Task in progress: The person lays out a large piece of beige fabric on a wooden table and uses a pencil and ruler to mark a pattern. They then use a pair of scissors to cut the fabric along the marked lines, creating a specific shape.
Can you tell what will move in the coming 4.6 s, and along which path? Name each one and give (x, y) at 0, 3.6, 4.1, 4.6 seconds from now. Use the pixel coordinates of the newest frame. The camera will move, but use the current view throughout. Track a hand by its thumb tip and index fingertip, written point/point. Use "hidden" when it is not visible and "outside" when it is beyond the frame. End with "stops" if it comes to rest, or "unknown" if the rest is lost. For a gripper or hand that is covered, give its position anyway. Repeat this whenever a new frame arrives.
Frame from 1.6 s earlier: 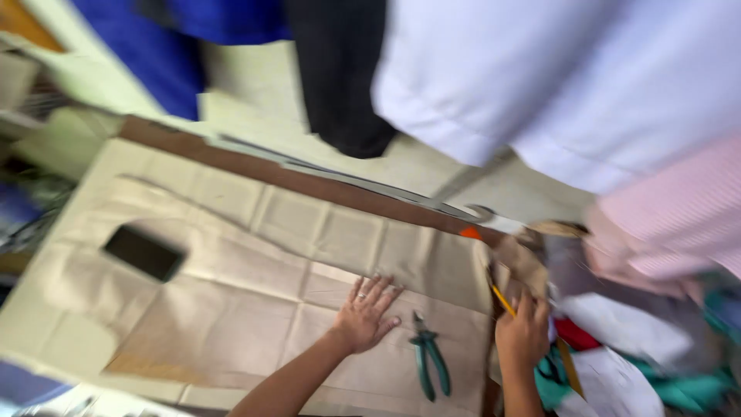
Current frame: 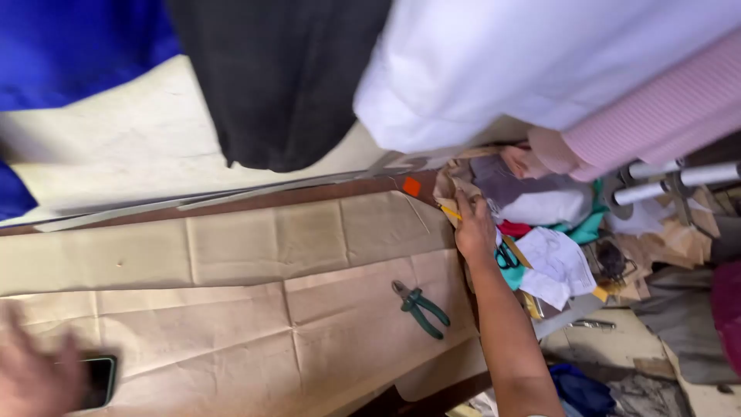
yellow pencil: (452, 213) hidden hidden outside

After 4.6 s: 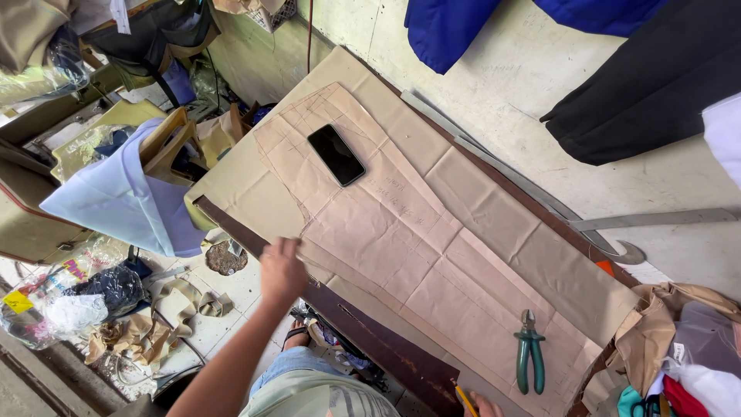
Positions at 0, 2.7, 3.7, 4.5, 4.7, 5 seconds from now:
yellow pencil: (465, 401) hidden (515, 322) stops
black-handled scissors: (648, 408) hidden (177, 214) (178, 207) (178, 207) (174, 201)
left hand: (292, 264)/(299, 242) (221, 222)/(227, 219) (259, 119)/(279, 127) (265, 124)/(276, 133) (266, 123)/(279, 131) (265, 125)/(272, 134)

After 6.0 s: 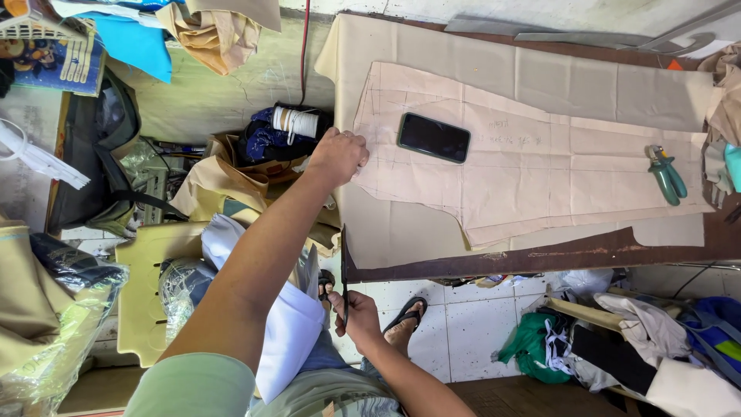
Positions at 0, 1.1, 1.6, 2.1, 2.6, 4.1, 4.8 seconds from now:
black-handled scissors: (344, 278) (340, 250) (339, 244) (339, 232) (339, 225) (346, 197) (351, 170)
left hand: (350, 171)/(358, 170) (349, 164)/(361, 160) (357, 165)/(362, 153) (355, 168)/(363, 151) (353, 159)/(363, 154) (340, 171)/(335, 163) (339, 171)/(334, 164)
right hand: (330, 293)/(341, 313) (324, 266)/(328, 288) (325, 255)/(327, 277) (325, 244)/(325, 265) (326, 236)/(325, 254) (333, 203)/(334, 227) (338, 177)/(337, 204)

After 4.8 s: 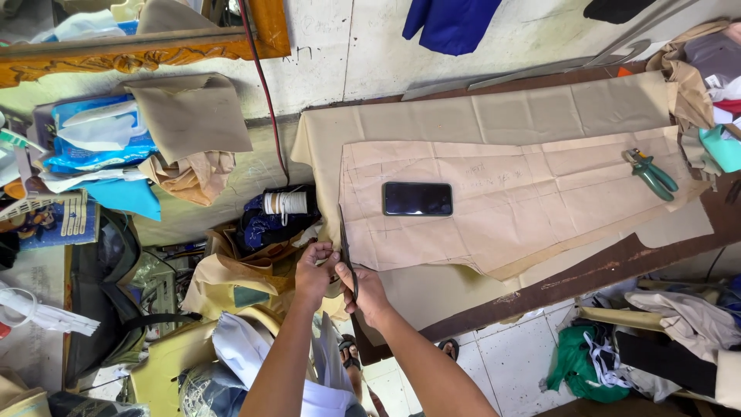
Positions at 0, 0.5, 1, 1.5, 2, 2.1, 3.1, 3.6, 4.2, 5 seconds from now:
black-handled scissors: (346, 253) (344, 248) (341, 245) (339, 240) (340, 220) (341, 215) (342, 186) (341, 181) (344, 161) (377, 193)
beige fabric offcut: (318, 180) (319, 179) (319, 179) (319, 179) (319, 181) (320, 181) (319, 177) (320, 176) (323, 177) (317, 232)
left hand: (336, 253)/(330, 246) (336, 252)/(331, 245) (336, 255)/(333, 246) (335, 256)/(335, 245) (336, 261)/(336, 247) (336, 262)/(335, 248) (339, 255)/(334, 250) (340, 257)/(335, 249) (341, 257)/(335, 250) (324, 265)/(329, 265)
right hand: (335, 264)/(341, 289) (334, 256)/(337, 281) (329, 249)/(329, 276) (324, 243)/(325, 269) (330, 223)/(327, 253) (331, 217)/(327, 247) (330, 189)/(329, 218) (329, 183)/(332, 208) (334, 162)/(335, 192) (371, 208)/(368, 233)

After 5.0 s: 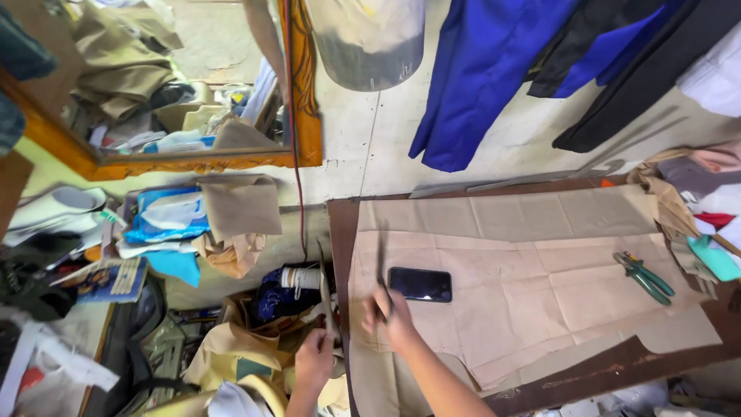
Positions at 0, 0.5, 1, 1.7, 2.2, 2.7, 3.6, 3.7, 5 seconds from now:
black-handled scissors: (381, 276) (504, 355) outside outside hidden hidden hidden hidden (705, 276)
beige fabric offcut: (326, 307) outside hidden hidden outside stops
left hand: (330, 339)/(334, 340) outside outside/(276, 416) (579, 321)/(555, 305) (559, 336)/(537, 328) (444, 318)/(423, 314) (408, 321)/(372, 317) (405, 321)/(369, 317) (639, 321)/(629, 304)

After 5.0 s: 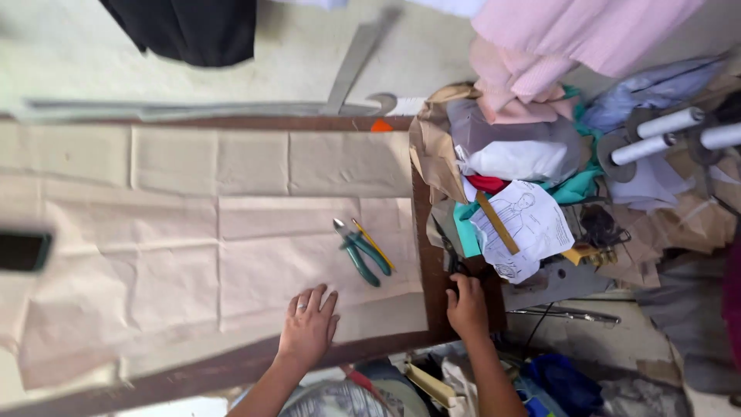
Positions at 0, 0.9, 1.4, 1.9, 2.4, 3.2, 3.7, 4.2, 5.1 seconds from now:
black-handled scissors: (454, 262) (461, 250) (458, 263) (456, 275) (468, 293) (456, 298) (453, 298) (449, 297) (439, 289)
left hand: (335, 316)/(332, 295) (414, 317)/(399, 285) (401, 306)/(400, 289) (405, 315)/(404, 286) (402, 304)/(401, 287) (417, 307)/(401, 290) (417, 307)/(401, 291) (418, 307)/(401, 294) (415, 307)/(380, 296)
right hand: (448, 292)/(451, 279) (468, 286)/(465, 278) unknown

